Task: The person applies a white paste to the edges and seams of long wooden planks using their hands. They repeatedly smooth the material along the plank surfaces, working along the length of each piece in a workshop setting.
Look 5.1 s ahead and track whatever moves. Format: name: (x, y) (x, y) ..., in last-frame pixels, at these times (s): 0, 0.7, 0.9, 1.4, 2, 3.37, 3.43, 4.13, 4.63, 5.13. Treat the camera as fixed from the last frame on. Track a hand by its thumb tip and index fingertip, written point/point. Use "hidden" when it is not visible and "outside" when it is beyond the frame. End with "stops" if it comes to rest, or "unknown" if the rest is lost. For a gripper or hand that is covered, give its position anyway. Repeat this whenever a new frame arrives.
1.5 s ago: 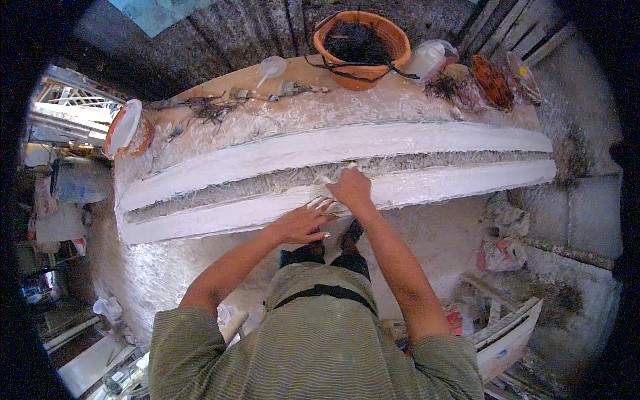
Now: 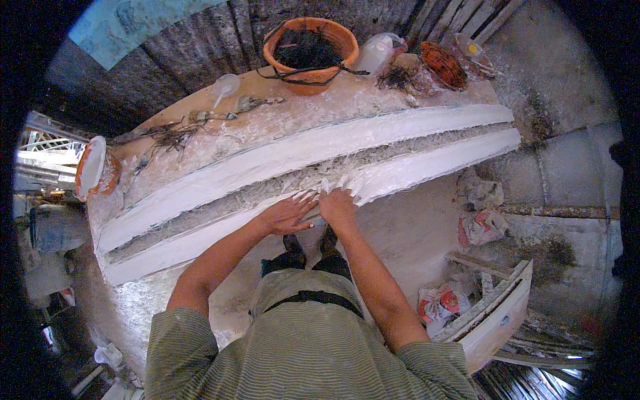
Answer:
white plaster-coated fiber strands: (338, 186) (403, 172) (375, 171) (422, 163) (444, 155) (281, 226) (282, 225) (348, 198) (294, 225) (389, 188)
left hand: (312, 225)/(316, 199) (333, 218)/(339, 193) (351, 211)/(357, 187) (396, 194)/(396, 173) (418, 197)/(421, 177) (237, 255)/(246, 242) (237, 253)/(246, 241) (280, 239)/(290, 223) (270, 243)/(277, 227) (336, 217)/(345, 201)
right hand: (324, 190)/(338, 192) (389, 168)/(398, 171) (365, 175)/(376, 178) (416, 165)/(421, 167) (443, 154)/(450, 160) (269, 247)/(279, 234) (269, 238)/(280, 225) (331, 206)/(348, 204) (273, 238)/(291, 225) (377, 187)/(379, 187)

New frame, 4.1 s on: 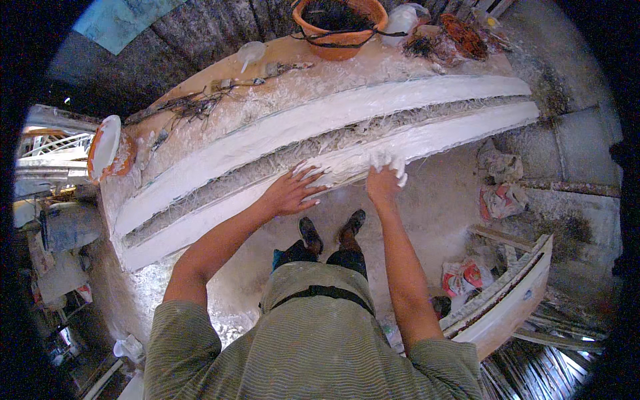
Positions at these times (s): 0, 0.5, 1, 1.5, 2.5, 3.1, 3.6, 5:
white plaster-coated fiber strands: (384, 160) (332, 188) (423, 151) (402, 159) (464, 141) (432, 148) (399, 140) (456, 90)
left hand: (318, 203)/(327, 186) (306, 208)/(313, 191) (375, 179)/(382, 163) (376, 184)/(382, 168) (461, 155)/(459, 141) (406, 178)/(405, 158) (346, 186)/(347, 159) (373, 168)/(366, 143)
right hand: (369, 168)/(384, 167) (311, 202)/(327, 189) (411, 150)/(412, 151) (389, 165)/(398, 170) (458, 145)/(459, 140) (422, 156)/(431, 152) (386, 153)/(396, 141) (450, 97)/(454, 94)

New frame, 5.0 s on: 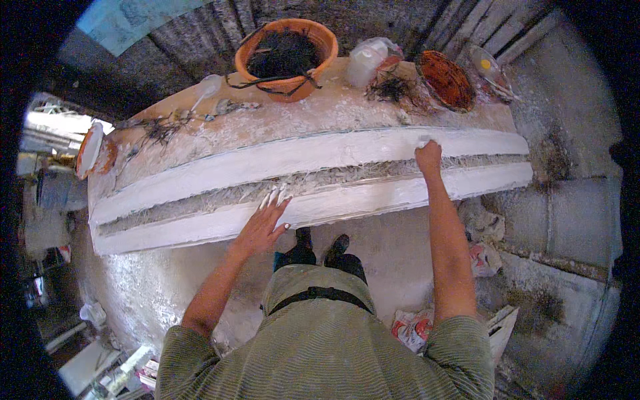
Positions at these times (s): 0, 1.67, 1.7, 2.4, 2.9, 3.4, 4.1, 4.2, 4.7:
white plaster-coated fiber strands: (424, 143) (473, 177) (477, 174) (485, 176) (418, 196) (456, 190) (488, 185) (483, 185) (514, 185)
left hand: (286, 225)/(285, 198) (457, 200)/(460, 181) (462, 198)/(466, 180) (440, 213)/(442, 196) (358, 225)/(365, 210) (422, 209)/(431, 197) (467, 195)/(469, 184) (468, 197)/(470, 187) (495, 188)/(496, 179)
right hand: (415, 150)/(421, 148) (468, 179)/(468, 182) (471, 177)/(472, 181) (485, 175)/(487, 177) (403, 205)/(418, 195) (450, 188)/(449, 197) (483, 190)/(483, 191) (478, 191)/(477, 193) (510, 185)/(510, 185)

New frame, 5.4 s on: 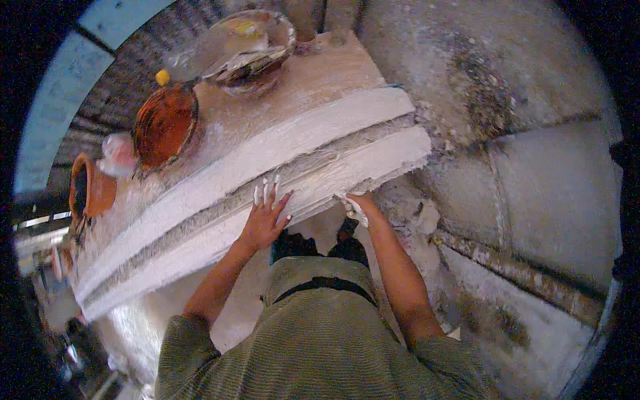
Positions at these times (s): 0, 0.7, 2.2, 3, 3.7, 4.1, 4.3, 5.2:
white plaster-coated fiber strands: (348, 198) (331, 202) (402, 139) (358, 180) (389, 171) (393, 165) (405, 159) (343, 183)
left hand: (289, 216)/(288, 191) (277, 246)/(264, 231) (403, 142)/(399, 132) (313, 204)/(316, 189) (330, 206)/(336, 189) (367, 190)/(372, 176) (379, 182)/(385, 169) (308, 221)/(314, 195)
right hand: (342, 194)/(345, 192) (328, 190)/(326, 196) (396, 156)/(402, 142) (354, 184)/(361, 185) (377, 178)/(390, 169) (374, 176)/(383, 177) (390, 169)/(398, 171) (324, 197)/(343, 185)

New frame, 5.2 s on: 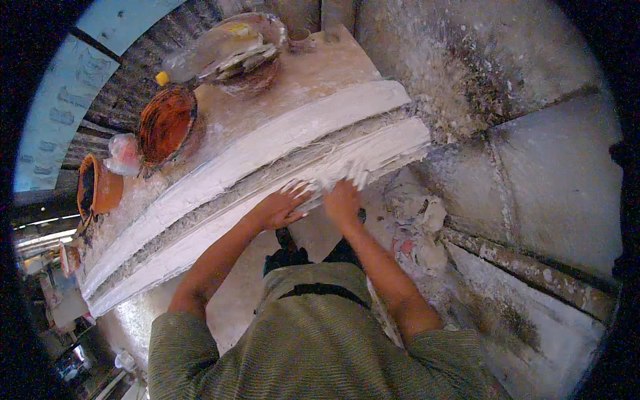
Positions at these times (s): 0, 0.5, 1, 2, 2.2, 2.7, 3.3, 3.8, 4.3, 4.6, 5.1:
white plaster-coated fiber strands: (342, 177) (360, 164) (357, 146) (443, 120) (393, 142) (289, 201) (324, 170) (420, 114) (452, 86) (314, 166) (265, 214)
left hand: (305, 215)/(311, 190) (240, 238)/(241, 213) (272, 224)/(279, 196) (356, 196)/(362, 173) (276, 233)/(284, 208) (198, 267)/(198, 244) (242, 237)/(247, 208) (315, 210)/(320, 183) (267, 234)/(272, 209) (235, 250)/(238, 226) (196, 270)/(198, 248)
right hand: (323, 191)/(342, 180) (336, 182)/(354, 175) (339, 154)/(355, 157) (489, 108)/(488, 108) (404, 144)/(411, 137) (256, 214)/(276, 214) (298, 182)/(320, 178) (429, 111)/(434, 112) (524, 77)/(524, 78) (452, 111)/(459, 105) (264, 220)/(286, 214)

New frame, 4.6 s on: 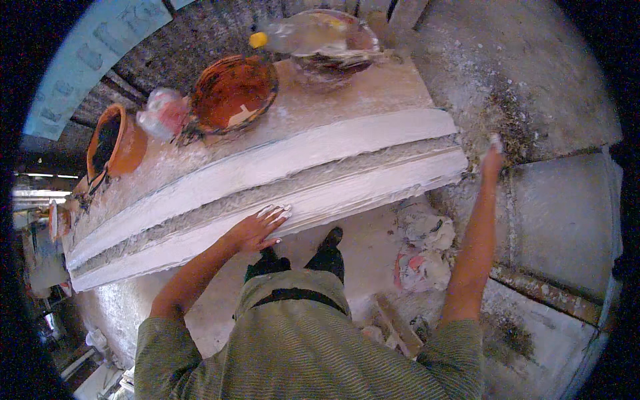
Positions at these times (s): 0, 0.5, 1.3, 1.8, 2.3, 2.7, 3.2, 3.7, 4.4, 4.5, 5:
white plaster-coated fiber strands: (375, 172) (324, 208) (273, 221) (320, 206) (342, 186) (445, 156) (437, 182) (445, 174) (413, 179) (408, 179) (418, 163)
left hand: (278, 241)/(285, 217) (224, 258)/(231, 234) (213, 260)/(218, 236) (237, 249)/(244, 223) unknown
right hand: (485, 147)/(490, 143) (313, 215)/(335, 212) (266, 242)/(280, 220) (303, 222)/(320, 199) (320, 192)/(338, 193) (429, 159)/(436, 165) (417, 195)/(424, 193) (422, 183)/(429, 187) (390, 198)/(403, 188) (383, 195)/(398, 179) (403, 170)/(415, 170)

